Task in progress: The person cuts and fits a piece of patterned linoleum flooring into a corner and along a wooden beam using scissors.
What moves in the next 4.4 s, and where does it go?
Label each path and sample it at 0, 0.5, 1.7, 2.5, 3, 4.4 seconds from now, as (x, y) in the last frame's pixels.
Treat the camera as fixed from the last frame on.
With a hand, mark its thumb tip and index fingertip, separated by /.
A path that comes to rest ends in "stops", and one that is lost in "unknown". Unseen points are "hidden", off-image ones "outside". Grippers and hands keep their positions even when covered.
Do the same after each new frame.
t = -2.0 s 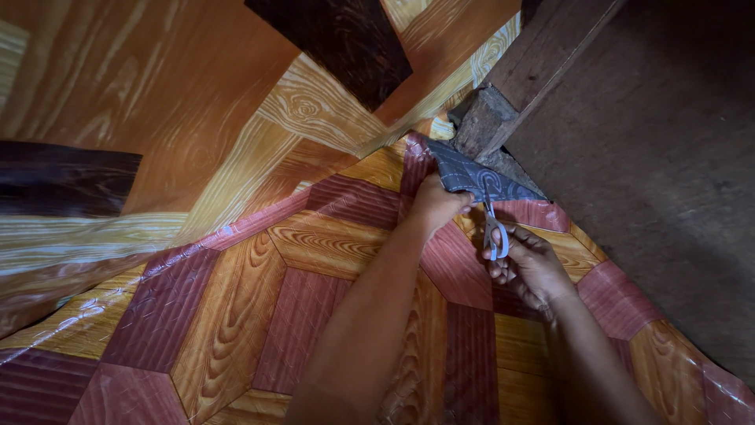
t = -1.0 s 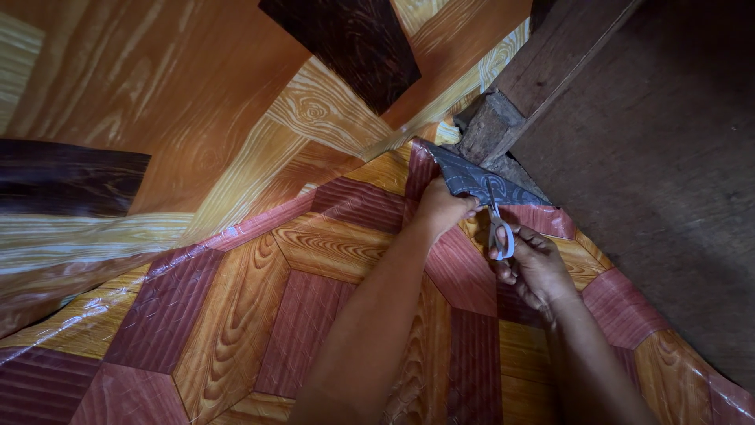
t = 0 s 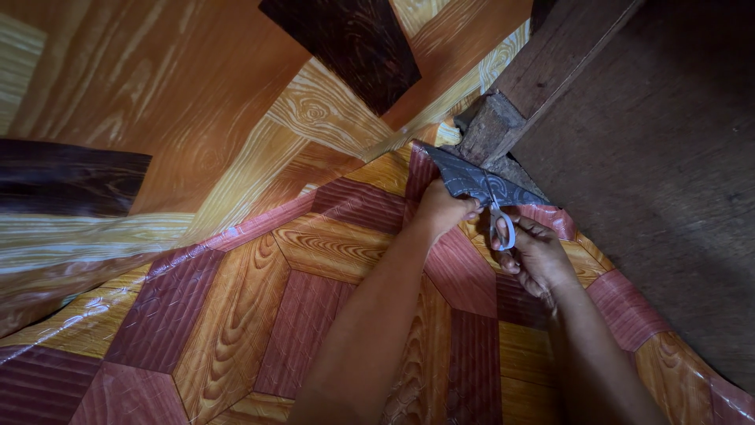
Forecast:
white-handled scissors: (498, 220) (498, 217) (492, 268) stops
left hand: (476, 203)/(479, 196) (477, 205)/(478, 196) (475, 170)/(479, 157) (472, 169)/(470, 167) (467, 169)/(462, 163) (453, 180)/(460, 175)
right hand: (505, 222)/(495, 222) (504, 215)/(493, 218) (499, 216)/(504, 181) (474, 197)/(497, 165) (470, 196)/(503, 161) (506, 188)/(537, 157)

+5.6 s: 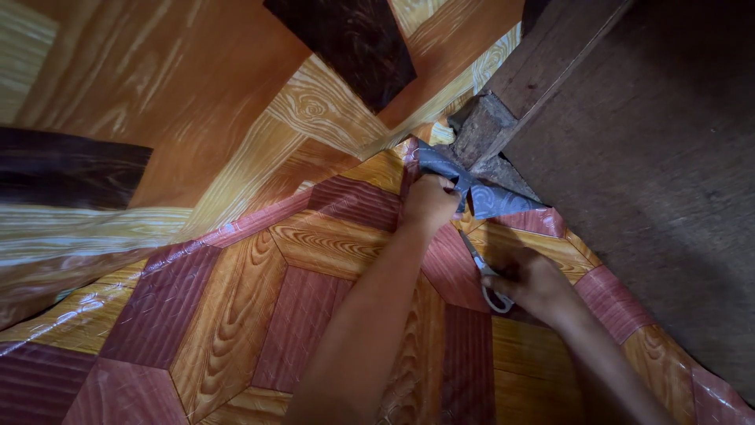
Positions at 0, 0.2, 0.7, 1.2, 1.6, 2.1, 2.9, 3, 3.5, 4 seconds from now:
white-handled scissors: (486, 273) (473, 265) (480, 261) (522, 236) (505, 215) (497, 205) (499, 203) (499, 203) (501, 197) (499, 195)
left hand: (458, 194)/(454, 189) (461, 188)/(455, 186) (462, 185)/(454, 181) (460, 184)/(451, 181) (460, 182)/(451, 180) (457, 184)/(448, 184) (458, 176)/(450, 180) stops
right hand: (489, 281)/(501, 263) (498, 290)/(505, 268) (499, 281)/(498, 261) (539, 254)/(531, 242) (525, 221)/(513, 221) (511, 211)/(499, 216) (516, 210)/(512, 206) (518, 207)/(517, 203) (515, 201)/(518, 194) (514, 199)/(509, 201)

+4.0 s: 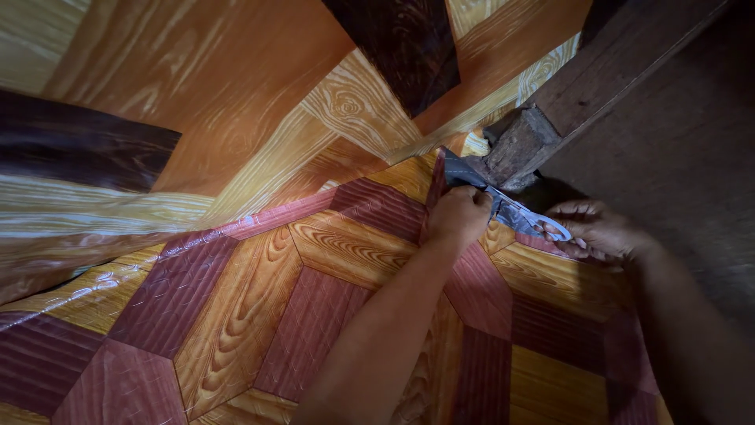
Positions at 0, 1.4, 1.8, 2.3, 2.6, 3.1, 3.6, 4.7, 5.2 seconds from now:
white-handled scissors: (532, 216) (533, 215) (533, 213) (535, 214) (533, 214) (535, 269) (490, 280) stops
left hand: (489, 190)/(479, 193) (470, 182)/(460, 174) (470, 177)/(457, 173) (467, 179)/(457, 172) (467, 180)/(458, 173) (470, 153)/(475, 135) (505, 210)/(496, 191) (508, 215)/(501, 195) (494, 200)/(483, 168)
right hand: (550, 222)/(542, 223) (556, 225)/(544, 218) (552, 221)/(544, 219) (557, 220)/(546, 215) (553, 224)/(548, 221) (549, 270)/(541, 259) (525, 212)/(545, 180) (513, 221)/(512, 196) (509, 215)/(517, 190)

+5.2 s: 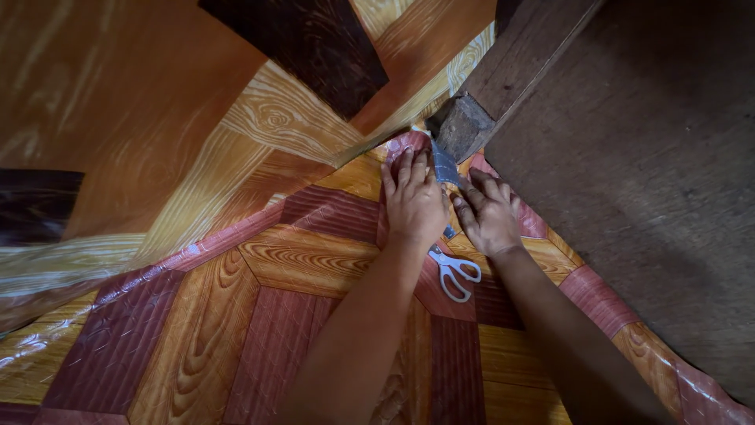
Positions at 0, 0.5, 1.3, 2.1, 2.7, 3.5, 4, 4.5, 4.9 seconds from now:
left hand: (442, 189)/(427, 160) (435, 186)/(419, 155) (437, 185)/(429, 160) (433, 189)/(428, 131) (425, 185)/(431, 138) (436, 170)/(416, 135) (421, 171)/(426, 163) (426, 173)/(402, 154) (424, 181)/(427, 162)
right hand: (458, 202)/(462, 177) (457, 202)/(467, 171) (455, 200)/(477, 171) (463, 199)/(478, 173) (464, 201)/(475, 166) (463, 202)/(467, 174) (475, 208)/(478, 196) (456, 279)/(458, 262) (480, 285)/(481, 268)

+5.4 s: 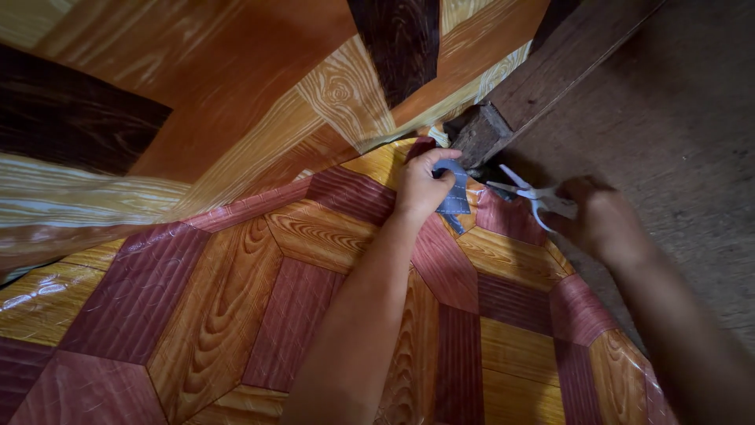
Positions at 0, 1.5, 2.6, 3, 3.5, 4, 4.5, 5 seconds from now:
white-handled scissors: (528, 195) (503, 191) (496, 194) (494, 192) (488, 190) stops
left hand: (451, 174)/(458, 152) (456, 174)/(461, 152) (451, 172)/(454, 151) (447, 170)/(449, 150) (445, 167)/(444, 148) (439, 166)/(432, 145) stops
right hand: (545, 219)/(559, 192) (512, 210)/(526, 195) (512, 210)/(517, 192) (513, 207)/(516, 194) (506, 208)/(513, 197) (500, 203)/(508, 193) stops

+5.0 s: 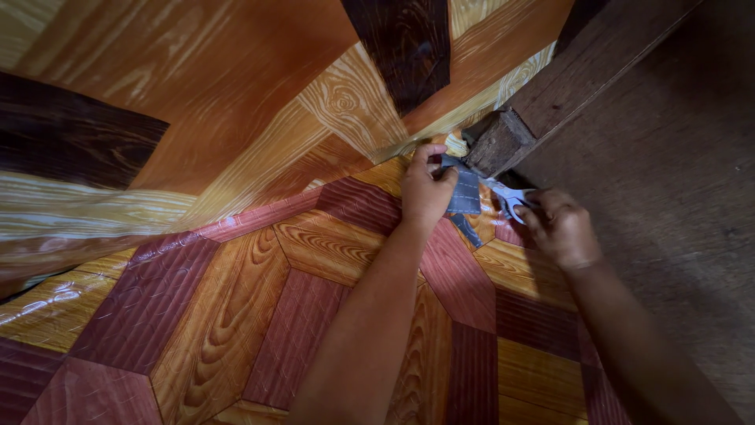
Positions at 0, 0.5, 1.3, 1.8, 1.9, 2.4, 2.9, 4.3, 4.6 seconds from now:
white-handled scissors: (505, 195) (519, 263) (498, 272) (498, 272) (498, 272) (498, 272) (498, 272) (491, 268) (489, 264)
left hand: (455, 170)/(444, 148) (471, 162)/(460, 169) (463, 153)/(458, 151) (459, 149)/(457, 143) (473, 158)/(468, 143) (459, 173)/(463, 137) (471, 165)/(452, 131) (464, 172)/(454, 122) (465, 182)/(456, 122)
right hand: (518, 211)/(528, 201) (535, 282)/(547, 267) (476, 200)/(506, 174) (480, 201)/(504, 177) (479, 203)/(502, 177) (488, 197)/(513, 172) (489, 204)/(511, 176) (504, 281)/(509, 270) (501, 281)/(512, 266)

